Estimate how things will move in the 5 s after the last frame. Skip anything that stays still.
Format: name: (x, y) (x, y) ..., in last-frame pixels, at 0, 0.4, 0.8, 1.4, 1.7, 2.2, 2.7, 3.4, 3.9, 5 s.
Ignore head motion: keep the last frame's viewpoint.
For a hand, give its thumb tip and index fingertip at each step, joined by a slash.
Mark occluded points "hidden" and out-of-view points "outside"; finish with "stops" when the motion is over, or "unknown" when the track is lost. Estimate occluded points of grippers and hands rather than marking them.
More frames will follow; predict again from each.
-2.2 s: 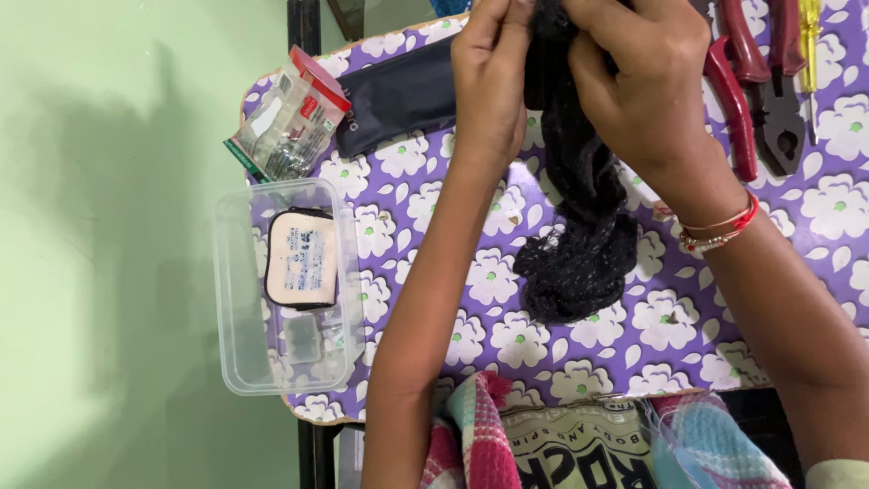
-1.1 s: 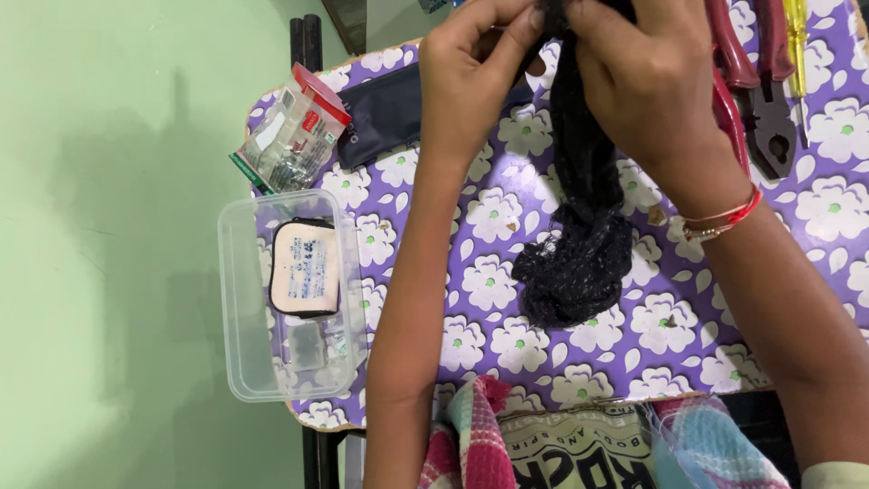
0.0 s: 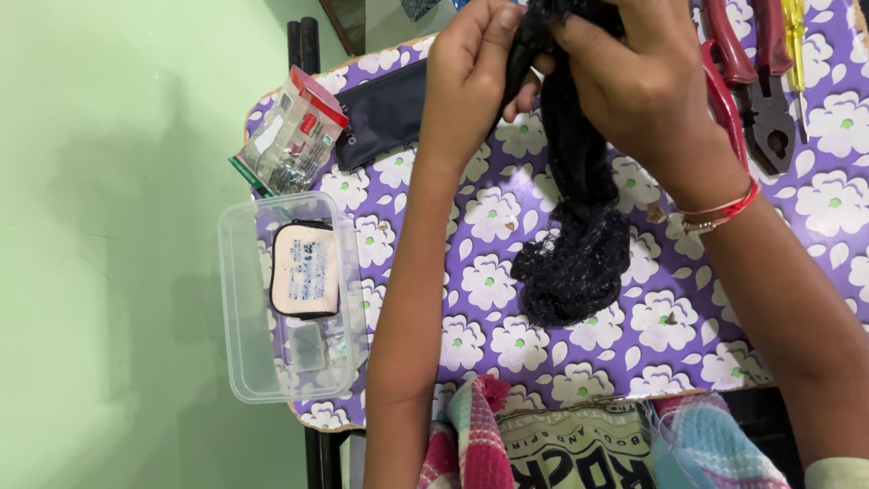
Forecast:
black cloth rag: (584, 201) (600, 196) (597, 196) (599, 197) (593, 200) (596, 197) (602, 191) (592, 200) (607, 191) (596, 201)
black-handled screwdriver: (521, 57) (539, 46) (529, 37) (572, 33) (561, 28) (580, 32) (594, 49) (548, 72) (577, 54) (548, 64)
left hand: (507, 5)/(536, 25) (570, 30)/(540, 4) (508, 0)/(532, 6) (561, 20)/(576, 3) (550, 12)/(564, 3) (567, 18)/outside (583, 25)/(603, 38) (554, 14)/(558, 16) (577, 28)/(584, 32) outside/(571, 32)
right hand: (592, 38)/(575, 34) outside/(672, 17) (648, 3)/(639, 16) (660, 1)/(653, 20) (632, 26)/(604, 21) (639, 17)/(631, 30) outside/(710, 1) (620, 12)/(600, 6) outside/(680, 5) (642, 11)/(622, 11)

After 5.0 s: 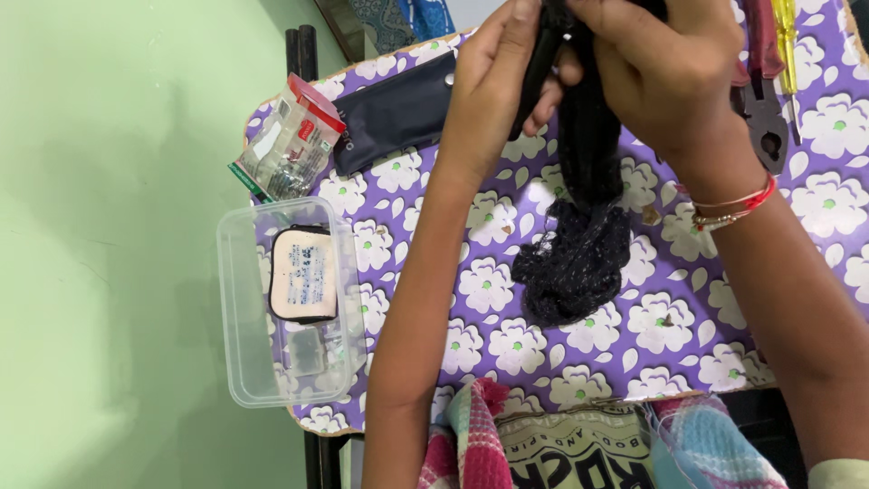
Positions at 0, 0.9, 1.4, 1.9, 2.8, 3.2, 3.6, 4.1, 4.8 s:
black cloth rag: (589, 204) (596, 197) (609, 189) (594, 196) (612, 188) (596, 195) (602, 191) (598, 195) (606, 181)
black-handled screwdriver: (539, 68) (559, 62) (551, 41) (547, 74) (567, 76) (536, 65) (550, 63) (546, 64) (527, 71)
left hand: (518, 2)/(561, 36) (538, 14)/(589, 47) (580, 29)/(564, 24) (549, 22)/(556, 39) (555, 34)/(586, 62) outside/(573, 33) outside/(585, 59) outside/(585, 57) (544, 3)/(549, 2)
right hand: (631, 15)/(612, 14) outside/(657, 29) outside/(713, 9) (631, 11)/(614, 9) outside/(718, 11) (641, 9)/(635, 25) outside/(670, 21) (632, 7)/(640, 38) outside/(683, 18)

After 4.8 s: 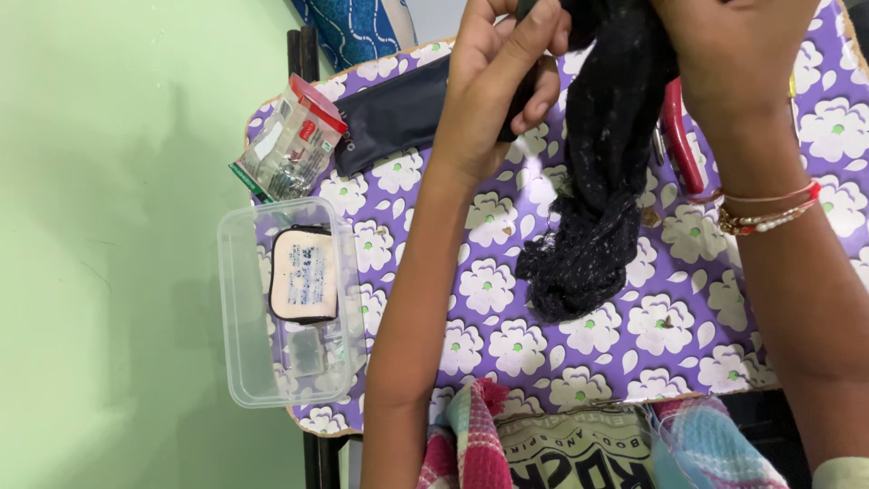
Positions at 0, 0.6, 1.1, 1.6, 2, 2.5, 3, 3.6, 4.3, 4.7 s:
black cloth rag: (604, 183) (609, 192) (604, 198) (576, 229) (557, 250) (570, 237) (568, 209) (563, 239) (566, 199) (576, 233)
black-handled screwdriver: (524, 75) (574, 33) (567, 31) (565, 43) (479, 50) (456, 53) (486, 71) (446, 48) (505, 63) (460, 54)
left hand: (540, 9)/(545, 7) (560, 17)/(588, 11) (558, 19)/(581, 0) (543, 11)/(576, 23) outside outside/(449, 16) (470, 3)/(494, 11) outside/(444, 22) (483, 6)/outside (425, 4)/outside
right hand: (675, 3)/(679, 22) (668, 5)/(673, 26) (632, 19)/(628, 37) unknown

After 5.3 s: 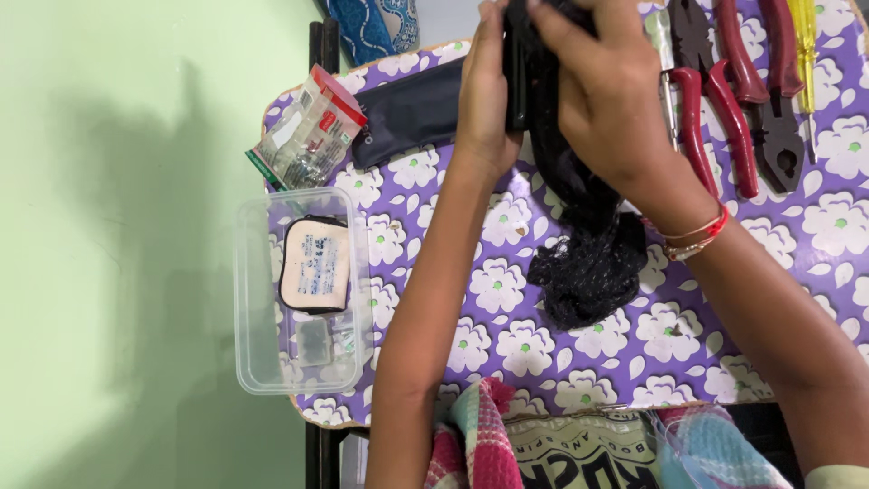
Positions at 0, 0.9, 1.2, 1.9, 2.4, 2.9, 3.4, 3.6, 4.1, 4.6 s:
black cloth rag: (587, 204) (589, 209) (587, 211) (592, 215) (594, 230) (592, 224) (593, 210) stops
black-handled screwdriver: (516, 65) (493, 57) (516, 64) (485, 59) (500, 67) (452, 39) (503, 19) (489, 17) (483, 20) (481, 16)
left hand: (482, 14)/outside (473, 1)/(511, 11) (494, 7)/(534, 27) (462, 4)/(497, 4) (474, 10)/(517, 13) (414, 7)/(447, 12) (460, 10)/(482, 4) (445, 8)/(469, 5) (449, 13)/(471, 11) (443, 4)/outside
right hand: (572, 54)/(542, 12) (574, 64)/(543, 24) (568, 65)/(540, 25) (574, 68)/(538, 35) (546, 90)/(528, 69) (564, 93)/(535, 78) (603, 55)/(578, 22) (581, 67)/(563, 46) (569, 65)/(549, 36) (569, 74)/(537, 45)

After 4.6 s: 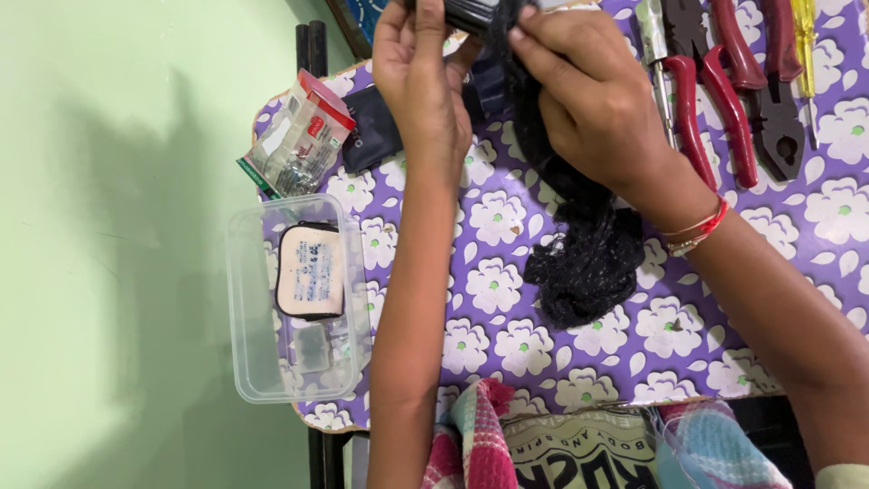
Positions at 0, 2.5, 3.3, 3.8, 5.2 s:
black cloth rag: (581, 206) (599, 193) (565, 218) stops
black-handled screwdriver: (464, 12) (514, 71) (473, 59) (598, 62) (653, 96)
left hand: (424, 2)/outside (504, 29)/(530, 33) (461, 12)/(469, 4) (561, 24)/(563, 25) (622, 99)/(616, 77)
right hand: (553, 68)/(517, 40) outside/(624, 2) (519, 125)/(500, 105) (599, 54)/(610, 46) (650, 88)/(681, 76)

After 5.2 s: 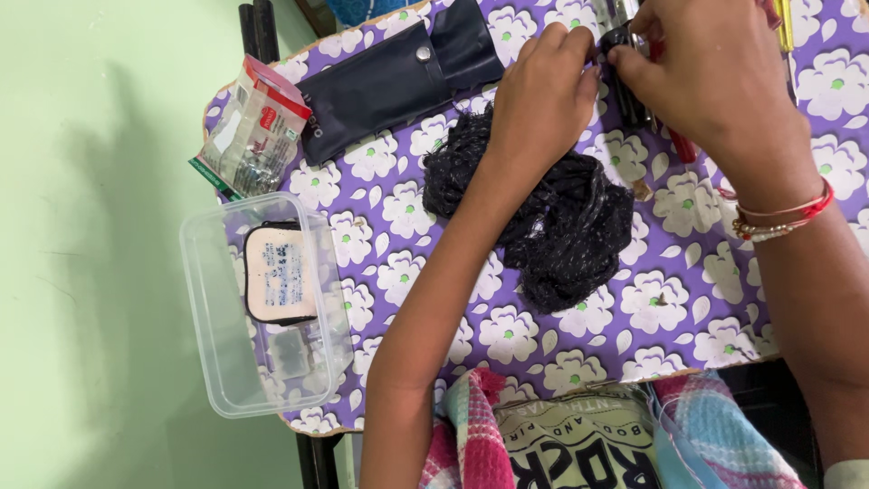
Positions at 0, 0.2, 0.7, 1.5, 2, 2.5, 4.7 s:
black-handled screwdriver: (623, 68) (618, 70) (601, 68) stops
left hand: (592, 73)/(585, 50) (594, 73)/(585, 52) (576, 56)/(564, 52) (421, 127)/(391, 27) (414, 135)/(402, 37) (415, 139)/(403, 42) (416, 121)/(404, 47)
right hand: (620, 59)/(651, 44) (637, 48)/(653, 35) (650, 21)/(659, 15) (464, 50)/(456, 40) (450, 89)/(446, 68) (458, 85)/(454, 67) unknown

